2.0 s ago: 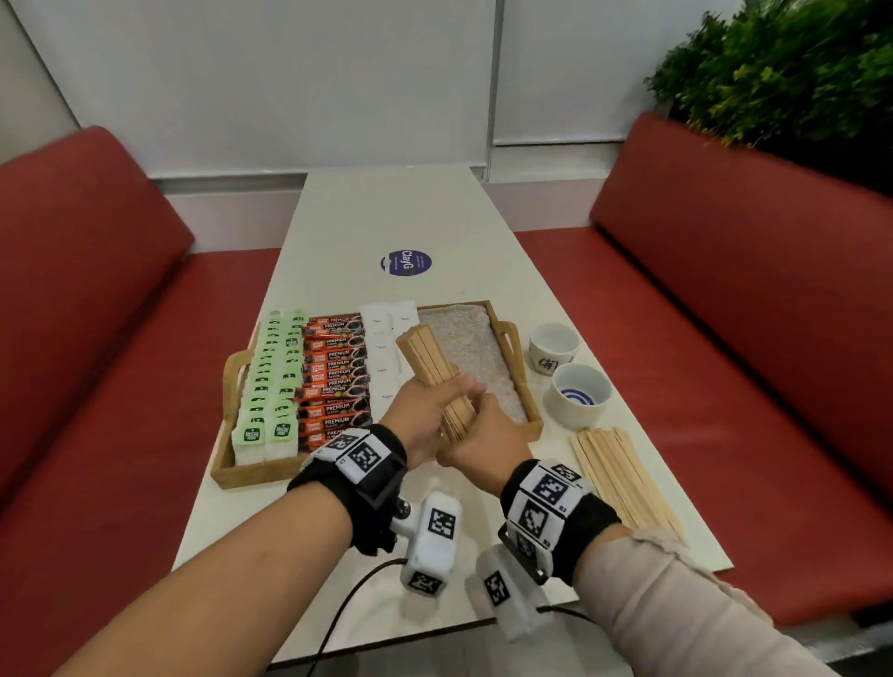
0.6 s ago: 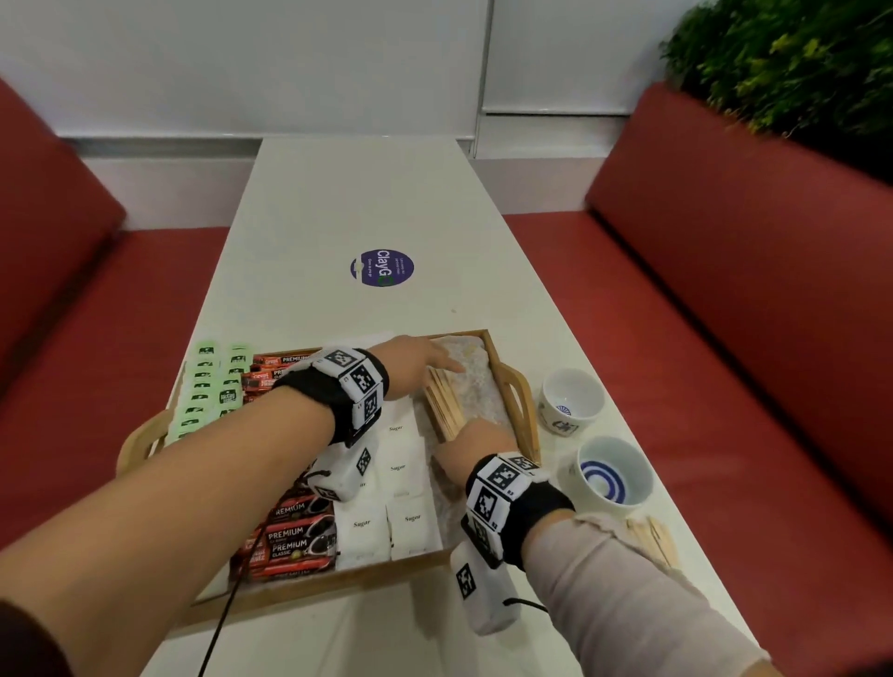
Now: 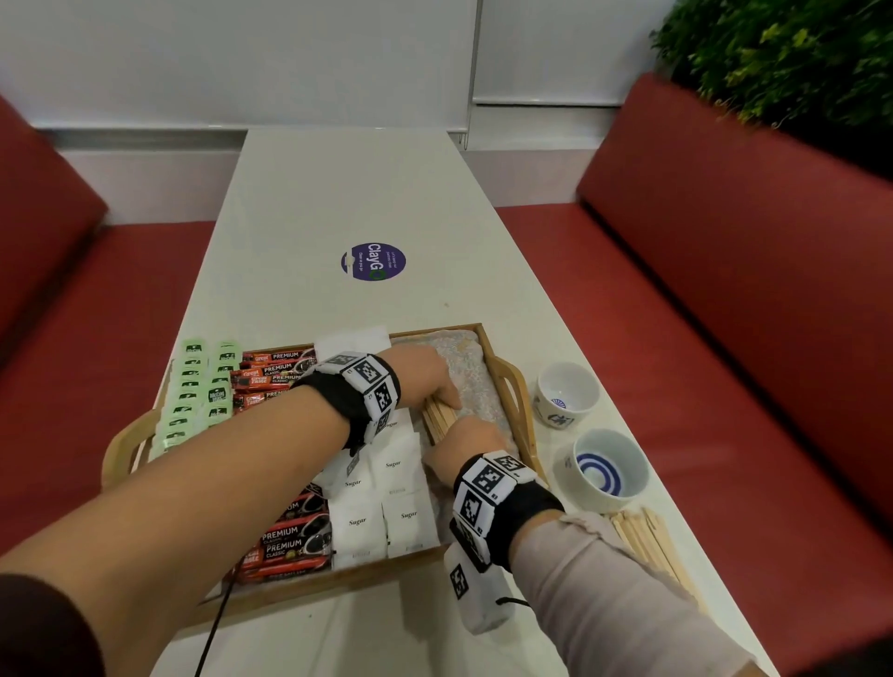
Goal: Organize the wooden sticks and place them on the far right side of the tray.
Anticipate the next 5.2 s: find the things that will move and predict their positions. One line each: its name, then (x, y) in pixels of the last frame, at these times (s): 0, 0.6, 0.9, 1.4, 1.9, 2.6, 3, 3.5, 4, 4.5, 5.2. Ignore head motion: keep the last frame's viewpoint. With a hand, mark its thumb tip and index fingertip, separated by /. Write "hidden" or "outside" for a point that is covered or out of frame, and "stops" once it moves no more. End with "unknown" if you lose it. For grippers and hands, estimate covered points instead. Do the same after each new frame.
bundle of wooden stir sticks: (441, 426) (438, 440) (439, 448) (438, 445) (438, 442) (442, 439) (441, 433) (442, 425) (450, 438) stops
bundle of wooden stir sticks: (656, 551) (656, 551) (656, 551) (656, 551) (656, 551) (656, 551) (656, 551) (656, 551) (656, 551) (656, 551) (604, 560)
left hand: (453, 405)/(446, 395) (448, 404)/(439, 402) (451, 408)/(445, 406) (444, 403)/(445, 389) (427, 392)/(450, 386) (438, 392)/(448, 387) (415, 389)/(452, 372) (405, 378)/(450, 351) (462, 413)/(475, 397) (547, 544)/(544, 527) (628, 593)/(620, 615)
right hand: (435, 446)/(456, 439) (430, 453)/(460, 446) (441, 434)/(471, 428) (418, 462)/(471, 423) (435, 509)/(463, 424) (429, 499)/(468, 421) (431, 499)/(466, 422) (430, 487)/(468, 414) (503, 462)/(518, 438) (692, 550)/(668, 510) (687, 599)/(675, 574)

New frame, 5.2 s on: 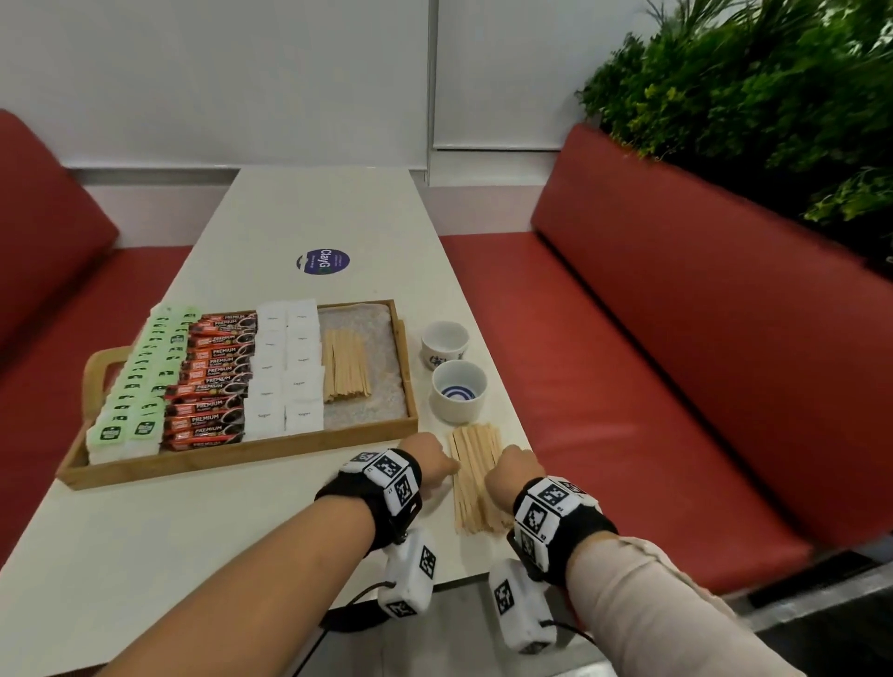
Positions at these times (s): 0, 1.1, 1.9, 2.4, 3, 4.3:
bundle of wooden stir sticks: (477, 477) (465, 449) (458, 453) (459, 456) (469, 465) (406, 471)
left hand: (457, 465)/(443, 473) (449, 458)/(436, 439) (442, 470)/(439, 454) (449, 461)/(440, 451) (454, 472)/(448, 456) (403, 445)/(405, 429)
right hand: (503, 472)/(506, 464) (476, 468)/(480, 451) (490, 468)/(493, 453) (479, 468)/(479, 463) (492, 473)/(489, 469) (381, 409)/(373, 382)

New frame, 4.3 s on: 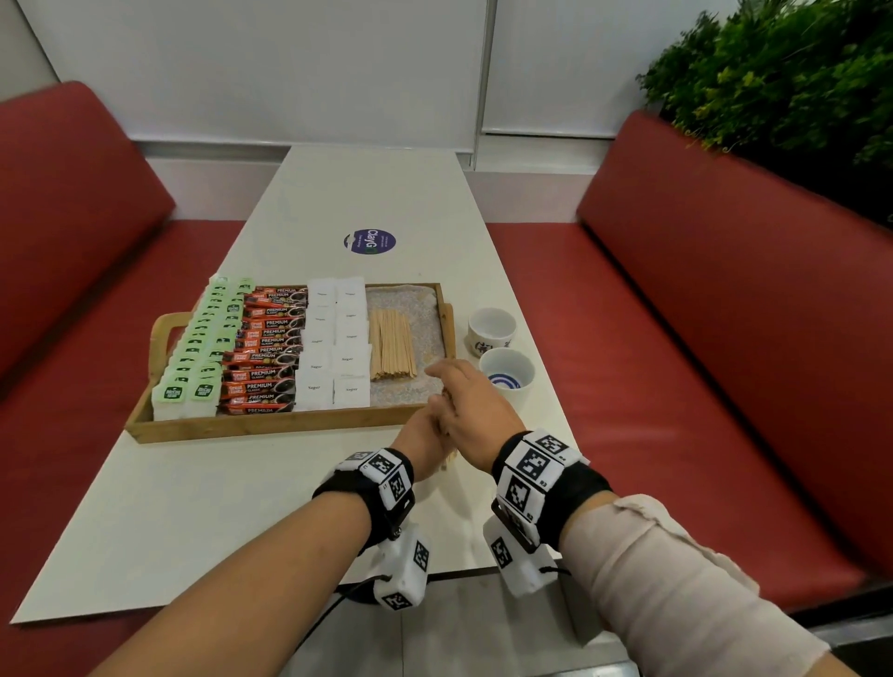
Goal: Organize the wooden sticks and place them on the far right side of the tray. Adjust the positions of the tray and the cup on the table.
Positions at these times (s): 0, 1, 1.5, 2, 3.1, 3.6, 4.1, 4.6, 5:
bundle of wooden stir sticks: (446, 454) (404, 323) (427, 328) (429, 347) (431, 364) (432, 365) (433, 365) (435, 359) (440, 345)
left hand: (448, 427)/(449, 411) (415, 328)/(428, 342) (415, 265)/(405, 265) (416, 294)/(430, 293) (419, 309)/(434, 311) (422, 314)/(434, 314) (426, 316)/(439, 309) (404, 289)/(418, 281) (291, 271)/(313, 269)
right hand: (433, 389)/(424, 362) (382, 369)/(401, 349) (394, 344)/(401, 346) (417, 346)/(424, 346) (408, 349)/(426, 353) (409, 353)/(425, 359) (415, 352)/(426, 359) (435, 314)/(430, 316) (430, 305)/(435, 304)

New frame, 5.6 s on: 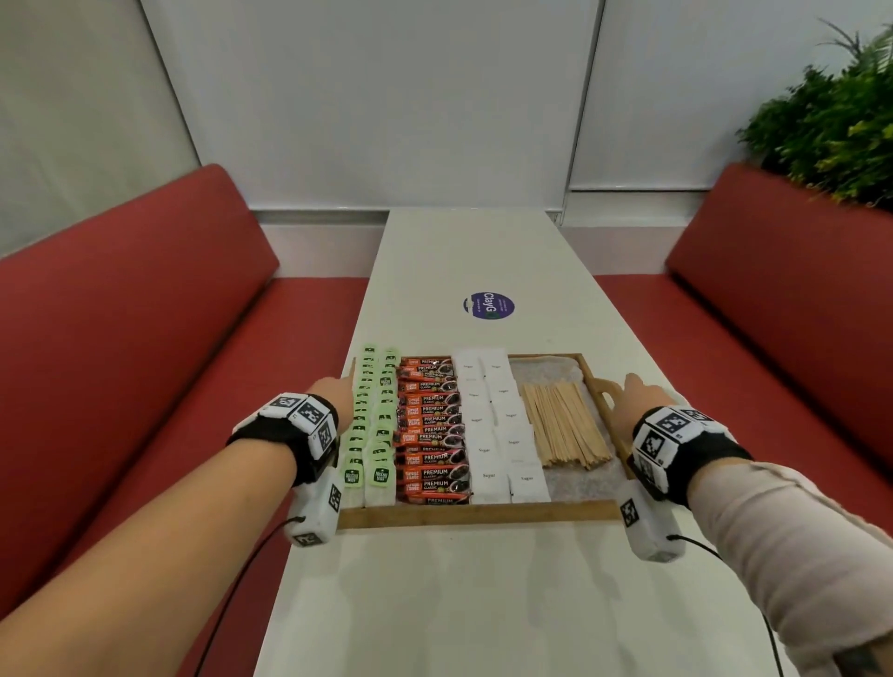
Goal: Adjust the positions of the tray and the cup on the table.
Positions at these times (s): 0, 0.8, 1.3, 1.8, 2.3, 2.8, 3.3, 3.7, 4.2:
wooden tray of sachets: (472, 431) (475, 434) (470, 402) (465, 367) (464, 353) stops
left hand: (345, 402)/(348, 389) (339, 400)/(338, 399) (346, 364)/(337, 376) (355, 339)/(357, 342) (361, 327)/(362, 335) (362, 333)/(358, 322) (484, 337)/(488, 320) (596, 386)/(582, 358) (664, 428)/(648, 371)
right hand: (620, 400)/(630, 390) (620, 405)/(605, 400) (600, 371)/(596, 371) (583, 341)/(582, 339) (574, 327)/(571, 324) (570, 326)/(571, 324) (625, 343)/(630, 324) (697, 402)/(697, 378) (690, 499)/(700, 445)

